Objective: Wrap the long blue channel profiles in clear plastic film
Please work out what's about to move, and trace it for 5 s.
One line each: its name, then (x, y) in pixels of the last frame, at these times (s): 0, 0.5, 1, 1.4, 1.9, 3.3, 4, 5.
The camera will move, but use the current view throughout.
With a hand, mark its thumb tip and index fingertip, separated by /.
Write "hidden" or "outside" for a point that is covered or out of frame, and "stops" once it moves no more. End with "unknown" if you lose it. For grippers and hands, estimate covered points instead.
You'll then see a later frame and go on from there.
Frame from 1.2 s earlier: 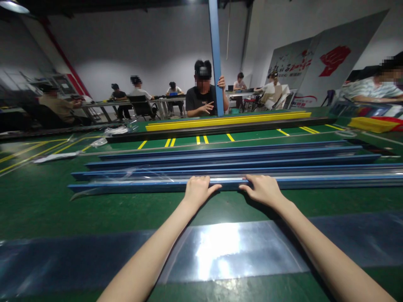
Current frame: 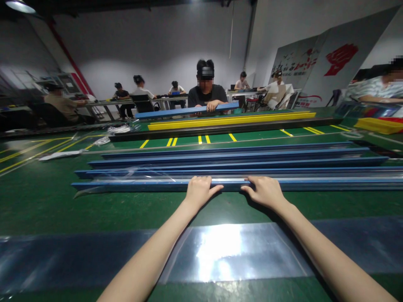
long blue channel profile: (234, 184) (234, 184) (234, 184) (234, 184) (233, 183) (232, 184) (248, 182) (247, 182)
left hand: (222, 186)/(209, 186) (222, 186)/(209, 186) (222, 186)/(210, 186) (220, 186)/(211, 184) (220, 186)/(210, 184) (213, 186)/(216, 181) (218, 186)/(214, 175) (219, 187)/(213, 180)
right hand: (243, 186)/(246, 182) (243, 186)/(246, 182) (243, 186)/(246, 183) (243, 186)/(247, 183) (243, 186)/(247, 184) (230, 183)/(233, 186) (257, 180)/(258, 183) (240, 182)/(241, 184)

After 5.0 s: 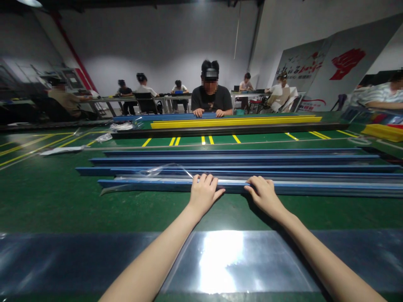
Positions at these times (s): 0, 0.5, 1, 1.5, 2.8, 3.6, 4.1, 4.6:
right hand: (246, 186)/(246, 188) (252, 185)/(252, 187) (252, 187)/(253, 189) stops

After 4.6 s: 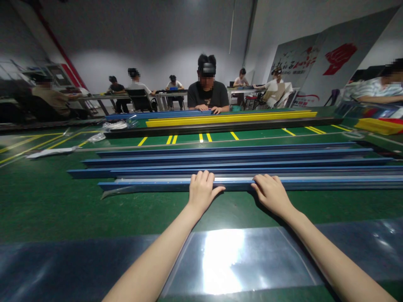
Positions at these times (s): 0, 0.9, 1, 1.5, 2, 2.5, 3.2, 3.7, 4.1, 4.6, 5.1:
left hand: (224, 188)/(213, 182) (226, 189)/(215, 185) (226, 188)/(215, 185) (227, 189)/(215, 186) (227, 185)/(216, 186) (223, 183)/(217, 186) (202, 189)/(198, 182) (187, 188)/(185, 187) (181, 189)/(180, 184) stops
right hand: (252, 184)/(255, 188) (252, 185)/(255, 188) (252, 185)/(255, 188) (252, 185)/(254, 188) (248, 185)/(253, 186) (249, 185)/(253, 186) (249, 185)/(255, 188) (249, 185)/(254, 186) (240, 184)/(244, 185) (203, 187)/(205, 183) (196, 185)/(198, 184)

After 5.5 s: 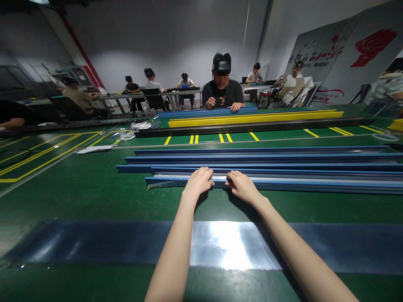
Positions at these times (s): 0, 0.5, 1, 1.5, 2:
long blue channel profile: (274, 183) (282, 187) stops
left hand: (212, 183)/(211, 181) (227, 188)/(226, 185) (217, 186)/(217, 183) stops
right hand: (228, 183)/(227, 183) (247, 186)/(246, 186) (249, 185)/(248, 185) (246, 185)/(247, 185) (230, 182)/(232, 182)

